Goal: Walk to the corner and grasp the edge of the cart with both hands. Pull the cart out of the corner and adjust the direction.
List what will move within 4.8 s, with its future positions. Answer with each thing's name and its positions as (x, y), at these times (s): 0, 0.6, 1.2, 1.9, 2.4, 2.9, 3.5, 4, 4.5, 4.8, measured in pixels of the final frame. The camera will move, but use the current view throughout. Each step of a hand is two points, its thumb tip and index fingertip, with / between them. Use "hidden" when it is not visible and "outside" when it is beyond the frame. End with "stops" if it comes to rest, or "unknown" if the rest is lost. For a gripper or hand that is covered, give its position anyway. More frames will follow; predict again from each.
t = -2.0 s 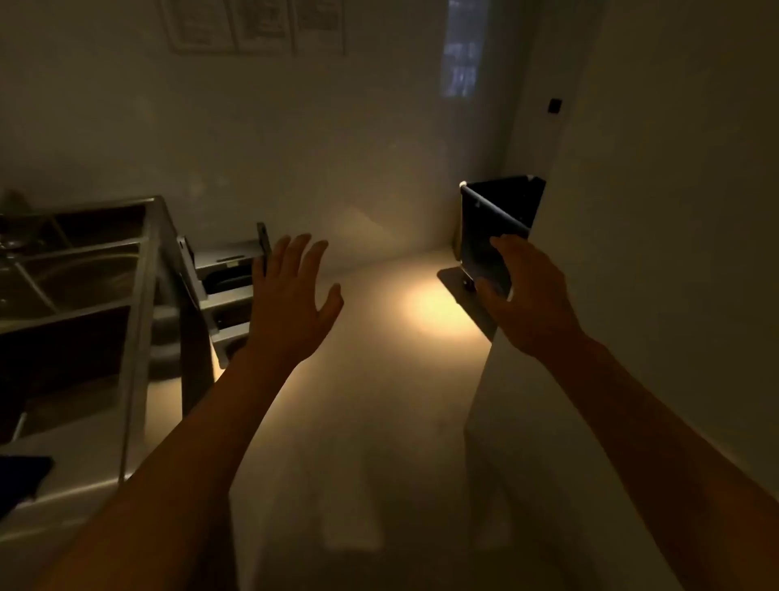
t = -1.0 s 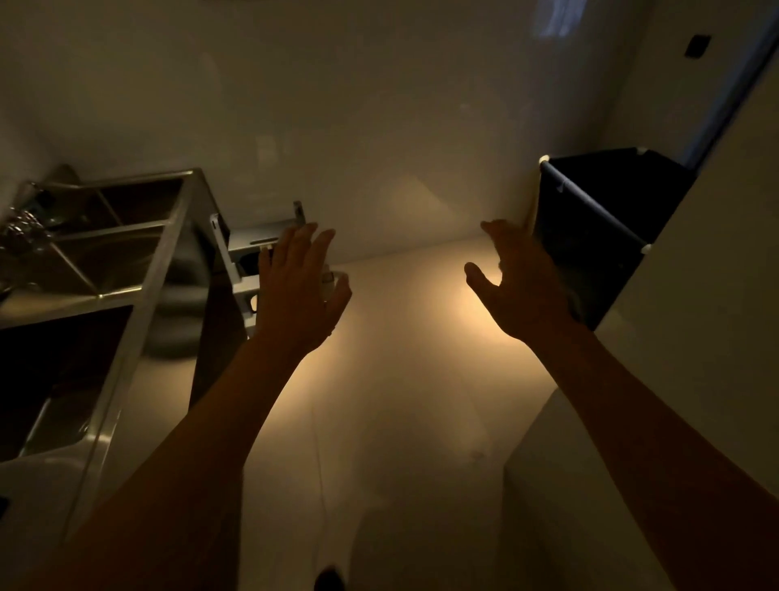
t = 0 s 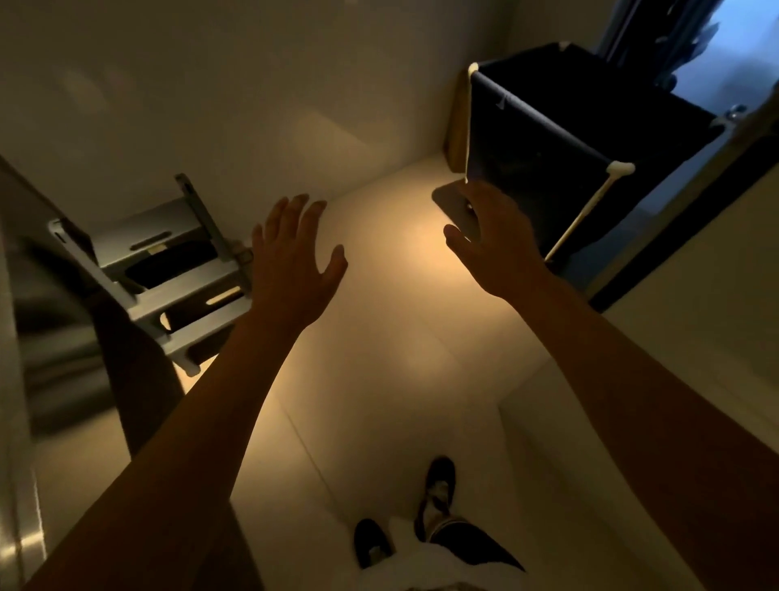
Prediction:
left hand: (341, 247)/(320, 206) (401, 191)/(390, 161) (468, 138)/(460, 113) (475, 81)/(476, 62) (474, 82)/(477, 67) (508, 63)/(511, 49) (549, 51)/(550, 39) (556, 48)/(557, 40) (549, 46)/(555, 39) (542, 64)/(546, 60)
right hand: (446, 226)/(463, 193) (476, 184)/(493, 161) (528, 146)/(541, 133) (517, 108)/(537, 97) (512, 105)/(531, 98) (545, 86)/(562, 79) (583, 70)/(598, 63) (586, 69)/(603, 63) (576, 64)/(594, 60) (566, 78)/(582, 77)

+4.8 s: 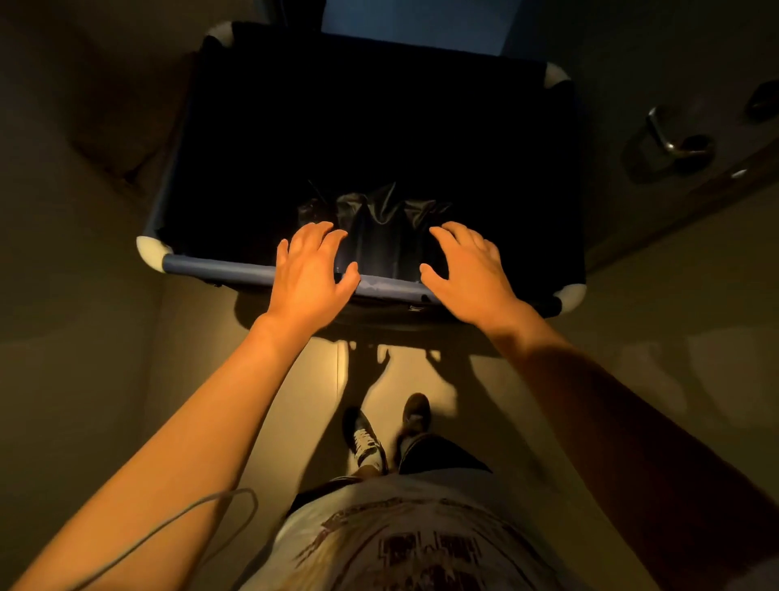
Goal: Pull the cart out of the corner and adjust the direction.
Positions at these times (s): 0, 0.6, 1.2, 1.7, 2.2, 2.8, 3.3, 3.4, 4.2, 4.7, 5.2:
left hand: (351, 263)/(339, 231) (369, 274)/(359, 258) (371, 289)/(364, 276) (364, 301)/(358, 287) (329, 323)/(330, 307) (293, 344)/(301, 327) (271, 369)/(284, 349) (269, 377)/(284, 355) (258, 452)/(280, 430) (242, 517)/(267, 492) outside/(257, 584)
right hand: (425, 263)/(438, 227) (417, 275)/(425, 259) (435, 296)/(430, 284) (428, 314)/(424, 301) (393, 350)/(395, 331) (367, 396)/(375, 377) (337, 437)/(352, 414) (332, 448)/(348, 426) (308, 543)/(329, 516) outside outside

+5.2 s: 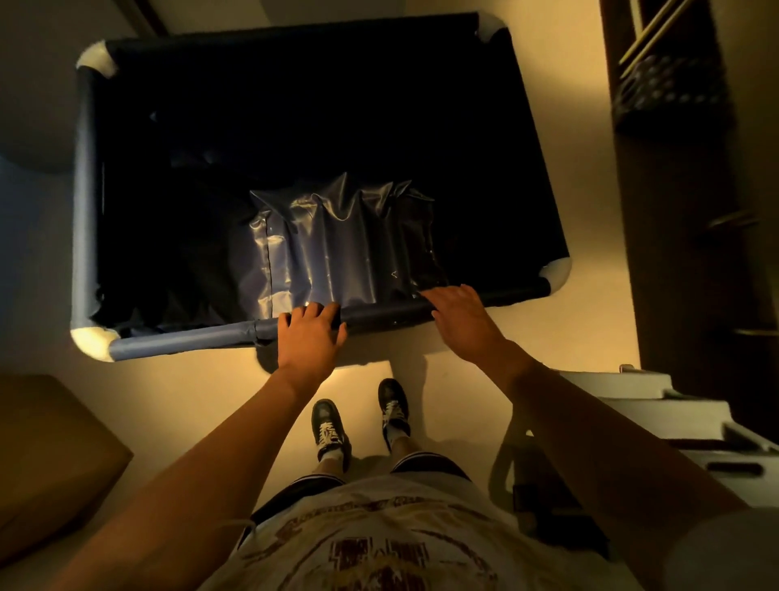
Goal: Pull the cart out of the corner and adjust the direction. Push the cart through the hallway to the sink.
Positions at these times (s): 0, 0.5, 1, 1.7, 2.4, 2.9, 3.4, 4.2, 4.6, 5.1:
left hand: (345, 325)/(336, 307) (312, 340)/(305, 322) (274, 343)/(268, 325) (365, 346)/(358, 327) (395, 340)/(392, 322) (352, 293)/(365, 275) (320, 249)/(348, 232) (351, 225)/(369, 219) (345, 184)/(366, 184) (342, 140)/(361, 134)
right hand: (436, 311)/(426, 290) (389, 338)/(385, 311) (373, 351)/(359, 322) (460, 352)/(446, 326) (456, 339)/(449, 313) (383, 324)/(394, 299) (346, 302)/(371, 287) (354, 264)/(376, 258) (361, 253)/(377, 258) (349, 261)/(370, 263)

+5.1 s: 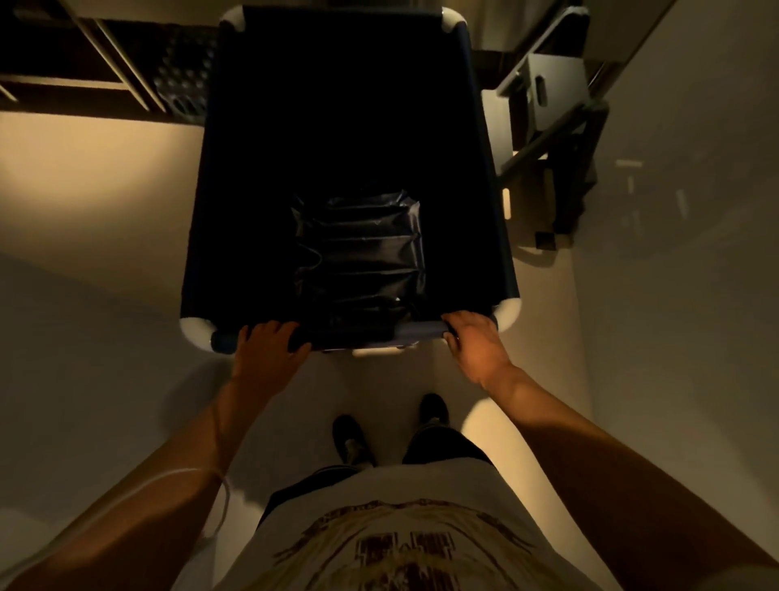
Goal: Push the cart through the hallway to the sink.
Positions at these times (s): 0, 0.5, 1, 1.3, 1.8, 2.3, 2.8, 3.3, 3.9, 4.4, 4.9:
left hand: (307, 344)/(294, 327) (309, 343)/(295, 325) (311, 329)/(299, 315) (298, 327)/(290, 311) (313, 304)/(302, 296) (318, 292)/(304, 285) (314, 259)/(295, 258) (306, 229)/(289, 235) (266, 199)/(248, 206) (216, 175)/(203, 183) (181, 160)/(168, 169)
right hand: (449, 333)/(446, 316) (468, 335)/(451, 306) (472, 301)/(453, 279) (473, 274)/(450, 256) (459, 224)/(440, 214) (430, 195)/(422, 186) (406, 158)/(396, 152) (375, 127)/(368, 123) (323, 100)/(316, 94) (276, 79)/(267, 73) (235, 61)/(226, 57)

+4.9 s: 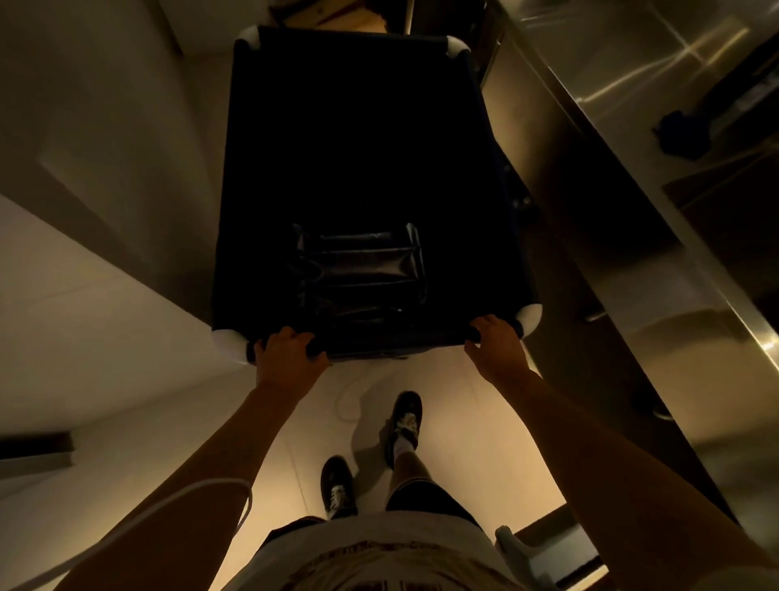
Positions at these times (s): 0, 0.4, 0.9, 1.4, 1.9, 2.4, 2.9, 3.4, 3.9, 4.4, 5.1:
left hand: (321, 356)/(310, 341) (327, 312)/(314, 300) (327, 272)/(314, 262) (314, 211)/(305, 203) (297, 170)/(289, 164) (285, 119)/(277, 123) (272, 104)/(267, 100) (258, 99)/(256, 94) (248, 91)/(248, 89) (239, 99)/(239, 95) (233, 110)/(224, 128)
right hand: (468, 340)/(471, 323) (466, 285)/(467, 273) (457, 236)/(457, 226) (434, 179)/(433, 169) (412, 135)/(410, 126) (410, 97)/(406, 89) (399, 80)/(396, 76) (388, 82)/(386, 80) (379, 95)/(377, 91) (368, 114)/(370, 111) (363, 152)/(362, 147)

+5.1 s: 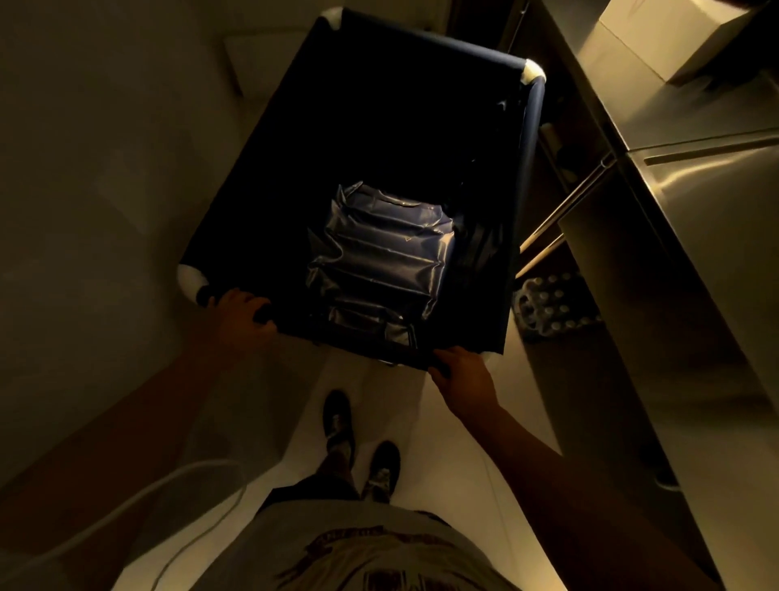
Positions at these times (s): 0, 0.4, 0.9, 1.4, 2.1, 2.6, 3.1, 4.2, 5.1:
left hand: (277, 320)/(265, 314) (264, 368)/(253, 348) (252, 405)/(246, 377) (259, 419)/(253, 395) (281, 426)/(265, 407) (285, 421)/(270, 400) (288, 414)/(270, 395) (269, 303)/(256, 294) (255, 208)/(244, 202)
right hand: (432, 367)/(430, 353) (427, 410)/(426, 392) (429, 437)/(430, 416) (441, 438)/(446, 412) (456, 392)/(452, 371) (458, 373)/(452, 353) (459, 368)/(452, 349) (416, 266)/(420, 254) (386, 183)/(393, 173)

